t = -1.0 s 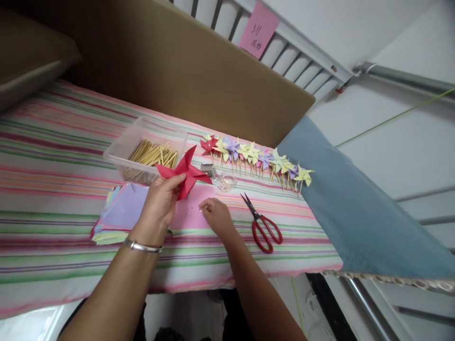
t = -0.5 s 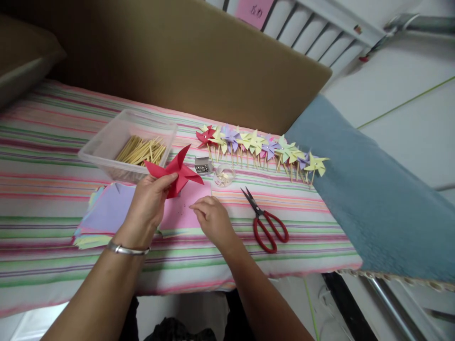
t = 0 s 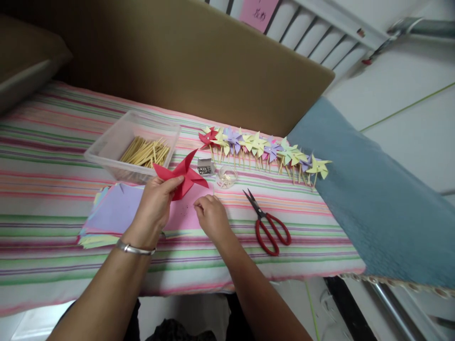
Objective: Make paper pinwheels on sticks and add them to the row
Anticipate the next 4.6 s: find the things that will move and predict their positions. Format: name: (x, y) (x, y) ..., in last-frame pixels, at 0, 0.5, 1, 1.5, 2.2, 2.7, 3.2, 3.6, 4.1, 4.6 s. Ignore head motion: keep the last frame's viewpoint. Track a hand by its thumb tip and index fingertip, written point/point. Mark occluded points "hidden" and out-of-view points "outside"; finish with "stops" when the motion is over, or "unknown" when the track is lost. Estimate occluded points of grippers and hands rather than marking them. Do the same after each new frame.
red paper pinwheel: (183, 176) (187, 178) (197, 186) (208, 194) (208, 195) (208, 195) (210, 196) stops
left hand: (188, 177)/(181, 178) (192, 180)/(185, 183) (201, 186)/(197, 186) (214, 195)/(210, 195) (216, 196)/(213, 196) (214, 195)/(213, 193) (216, 198)/(215, 195) stops
right hand: (197, 206)/(193, 206) (201, 204)/(194, 204) (227, 196)/(223, 199) (215, 200)/(211, 200) (215, 200)/(212, 200) (214, 201)/(211, 200) (215, 201)/(215, 202) stops

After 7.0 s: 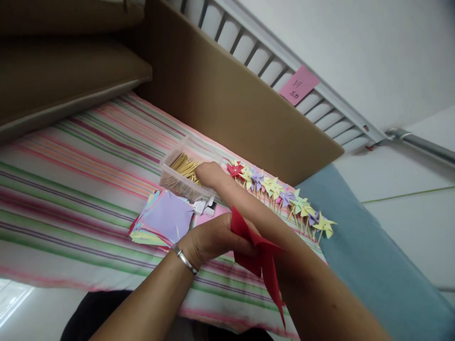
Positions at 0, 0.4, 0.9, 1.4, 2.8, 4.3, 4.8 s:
red paper pinwheel: (259, 250) (261, 248) (263, 245) (249, 234) (258, 242) (257, 238) (256, 237)
wooden stick: hidden (215, 178) (248, 214) (251, 222) (259, 230) hidden hidden
left hand: (264, 257)/(263, 248) (266, 256)/(265, 249) (267, 247)/(267, 243) (256, 235)/(255, 231) (262, 241)/(260, 241) (253, 233)/(259, 234) (254, 233)/(259, 233)
right hand: (201, 177)/(198, 179) (230, 178)/(223, 179) (247, 229)/(245, 225) (258, 234)/(252, 235) (261, 232)/(259, 233) (260, 236)/(258, 233) (258, 236)/(258, 231)

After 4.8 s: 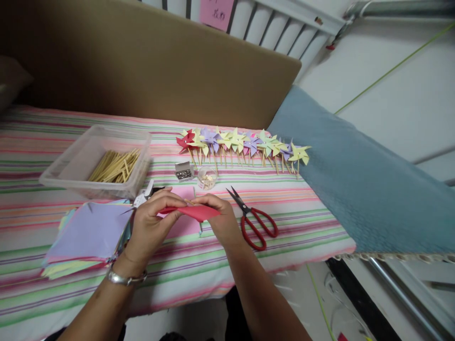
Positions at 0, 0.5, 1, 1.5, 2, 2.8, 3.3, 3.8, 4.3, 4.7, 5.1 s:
red paper pinwheel: (188, 211) (188, 212) (188, 211) (187, 210) (186, 210) (185, 212) (184, 215) (183, 216) (185, 210) (167, 190) (155, 188)
wooden stick: hidden hidden hidden hidden hidden hidden hidden hidden hidden (189, 207) (179, 210)
left hand: (184, 208)/(187, 207) (185, 209)/(188, 208) (184, 208)/(187, 207) (184, 207)/(186, 207) (183, 206)/(185, 207) (181, 206)/(183, 207) (180, 208)/(183, 209) (179, 209)/(182, 210) (183, 207)/(182, 207) (167, 191)/(160, 187) (155, 187)/(149, 178)
right hand: (194, 209)/(190, 204) (194, 209)/(190, 204) (195, 209)/(189, 205) (198, 209)/(187, 204) (196, 209)/(186, 204) (194, 210)/(186, 205) (195, 206)/(185, 206) (193, 207)/(185, 208) (195, 211)/(186, 207) (191, 211)/(189, 211) (186, 219)/(186, 221)

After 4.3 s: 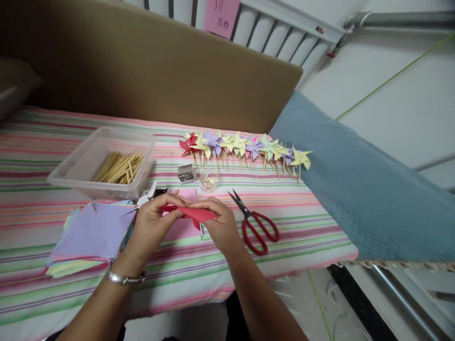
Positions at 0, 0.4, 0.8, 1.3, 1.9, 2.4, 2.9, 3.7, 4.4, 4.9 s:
red paper pinwheel: (188, 212) (170, 192) (159, 189) (177, 177) (175, 177) (166, 181) (172, 179) (171, 188) (174, 178) (165, 181)
wooden stick: hidden (192, 209) (181, 212) (190, 203) (189, 203) (179, 207) (186, 203) (192, 203) (191, 200) (174, 211)
small silver thumbtack: hidden hidden hidden (177, 177) (175, 177) (167, 181) (174, 179) (172, 188) (175, 178) (165, 181)
left hand: (186, 209)/(185, 208) (171, 193)/(163, 188) (159, 188)/(153, 180) (159, 187)/(150, 172) (173, 194)/(167, 190) (168, 192)/(165, 193) (165, 190)/(159, 180) (168, 198)/(167, 200) (169, 192)/(165, 188) (169, 192)/(165, 190)
right hand: (198, 213)/(189, 209) (193, 213)/(191, 213) (188, 220)/(188, 223) (195, 213)/(197, 218) (193, 213)/(195, 218) (184, 220)/(186, 225) (192, 216)/(193, 220) (203, 212)/(200, 212) (197, 211)/(196, 211) (177, 225)/(179, 222)

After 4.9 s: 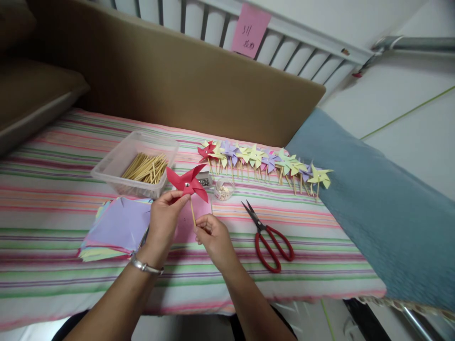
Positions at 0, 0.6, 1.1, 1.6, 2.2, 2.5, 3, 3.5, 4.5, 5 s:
red paper pinwheel: (188, 185) (186, 184) (182, 185) (182, 185) (194, 186) (197, 189) (199, 184) (198, 185) (194, 185) (200, 193)
wooden stick: (193, 214) (193, 215) (190, 215) (190, 215) (210, 203) (214, 204) (215, 201) (216, 201) (210, 206) (219, 204)
small silver thumbtack: (188, 185) (186, 184) (182, 185) (182, 185) (195, 186) (197, 188) (199, 184) (198, 185) (194, 185) (200, 193)
left hand: (191, 195)/(187, 193) (192, 196)/(186, 194) (187, 195)/(185, 195) (188, 194)/(184, 196) (177, 190)/(170, 175) (182, 193)/(177, 177) (195, 201)/(195, 198) (194, 197)/(184, 181) (193, 195)/(191, 192) (189, 200)/(187, 185)
right hand: (195, 228)/(197, 226) (194, 228)/(196, 226) (193, 228)/(194, 228) (194, 228)/(194, 227) (219, 213)/(218, 214) (223, 213)/(222, 213) (223, 212)/(222, 212) (223, 211)/(222, 212) (216, 214)/(213, 215) (230, 210)/(226, 211)

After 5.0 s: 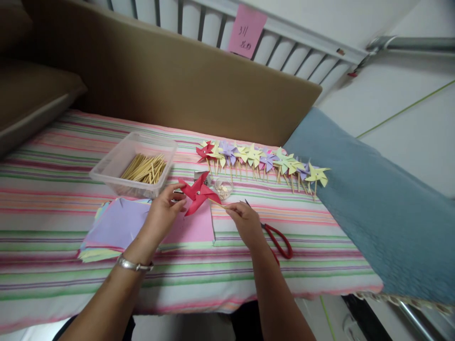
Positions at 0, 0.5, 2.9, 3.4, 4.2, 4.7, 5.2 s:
red paper pinwheel: (198, 192) (199, 197) (316, 169) (308, 166) stops
wooden stick: (218, 204) (219, 206) (313, 185) (306, 183) (300, 185) stops
left hand: (187, 199)/(185, 185) (190, 204)/(189, 197) unknown
right hand: (229, 209)/(225, 210) (230, 211)/(225, 211) (306, 187)/(307, 188) (301, 185)/(303, 186) (292, 191)/(293, 194) (197, 210)/(196, 208) (199, 209)/(196, 206)

